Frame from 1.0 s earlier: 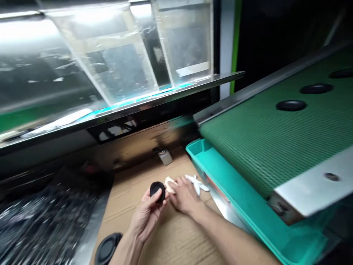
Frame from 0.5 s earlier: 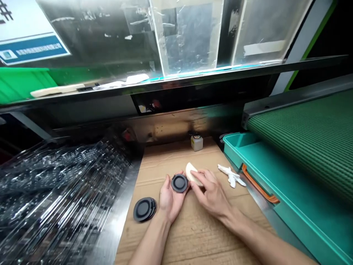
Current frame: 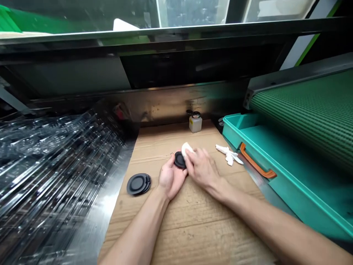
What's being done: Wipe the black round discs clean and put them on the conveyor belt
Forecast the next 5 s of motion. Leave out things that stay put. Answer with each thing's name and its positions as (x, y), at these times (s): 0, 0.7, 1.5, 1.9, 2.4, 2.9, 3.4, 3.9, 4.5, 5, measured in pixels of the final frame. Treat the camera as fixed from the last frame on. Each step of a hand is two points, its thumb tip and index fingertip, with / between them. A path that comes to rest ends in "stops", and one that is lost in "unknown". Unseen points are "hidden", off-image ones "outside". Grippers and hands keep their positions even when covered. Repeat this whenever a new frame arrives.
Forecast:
black round disc: (180, 160) (179, 160) (187, 169) (185, 161) (183, 160) (187, 161) (187, 168) (186, 164) (184, 159) (187, 162)
white half-round sponge: (187, 150) (201, 157) (189, 161) (190, 155) (188, 158) (195, 174) (188, 159) (182, 160) (188, 153) (203, 151)
left hand: (176, 155)/(183, 149) (173, 154)/(181, 151) (185, 156)/(193, 156) (182, 155)/(190, 151) (180, 156)/(187, 151) (186, 156)/(192, 153) (185, 156)/(192, 153) (181, 155)/(189, 149) (181, 156)/(188, 151) (180, 156)/(189, 152)
right hand: (185, 167)/(181, 158) (202, 163)/(200, 151) (193, 160)/(190, 155) (190, 159)/(192, 155) (191, 160)/(190, 155) (193, 167)/(190, 169) (193, 156)/(191, 155) (188, 158)/(188, 150) (193, 154)/(194, 144) (206, 148)/(205, 143)

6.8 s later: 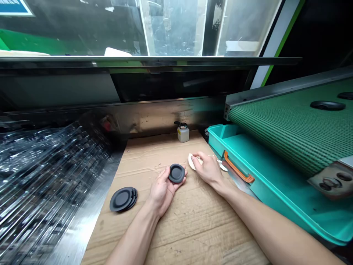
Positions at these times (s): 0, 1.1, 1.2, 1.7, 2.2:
black round disc: (176, 174) (176, 170) (177, 170) (185, 177) (178, 186)
left hand: (171, 165)/(179, 165) (174, 166)/(177, 163) (182, 173)/(173, 159) (195, 189)/(175, 159) (189, 191)/(181, 176)

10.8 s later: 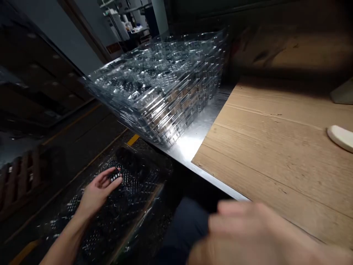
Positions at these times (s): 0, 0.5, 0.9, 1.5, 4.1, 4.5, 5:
stack of black round discs: (115, 176) (104, 163) (108, 167) (114, 175) hidden hidden hidden
white half-round sponge: (341, 137) hidden hidden hidden (329, 128) (330, 130) (318, 128)
black round disc: hidden hidden hidden hidden hidden (301, 108) (318, 115)
left hand: (119, 178)/(115, 169) (112, 164)/(104, 159) (116, 169)/(111, 162) (123, 177)/(118, 167) unknown

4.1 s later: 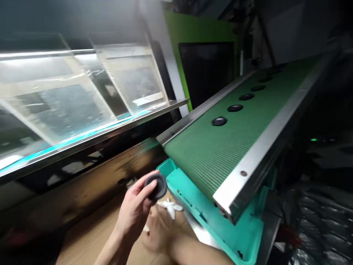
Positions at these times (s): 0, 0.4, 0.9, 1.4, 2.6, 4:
white half-round sponge: (146, 227) (144, 227) (121, 261) (123, 255) (122, 254) (126, 261)
black round disc: (156, 186) outside (111, 264) (115, 264) outside outside
left hand: (156, 183)/(156, 173) (102, 257)/(105, 249) (109, 254)/(118, 246) (112, 253)/(122, 242) (116, 252)/(127, 242) (113, 253)/(124, 238)
right hand: (145, 234)/(143, 217) (147, 238)/(143, 217) outside/(120, 245) (122, 264)/(121, 244) (125, 252)/(124, 238) (120, 263)/(120, 255)

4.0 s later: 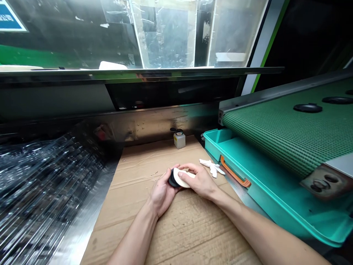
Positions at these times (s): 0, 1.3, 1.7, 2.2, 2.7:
white half-round sponge: (183, 178) (175, 179) (186, 180) (174, 173) (187, 178)

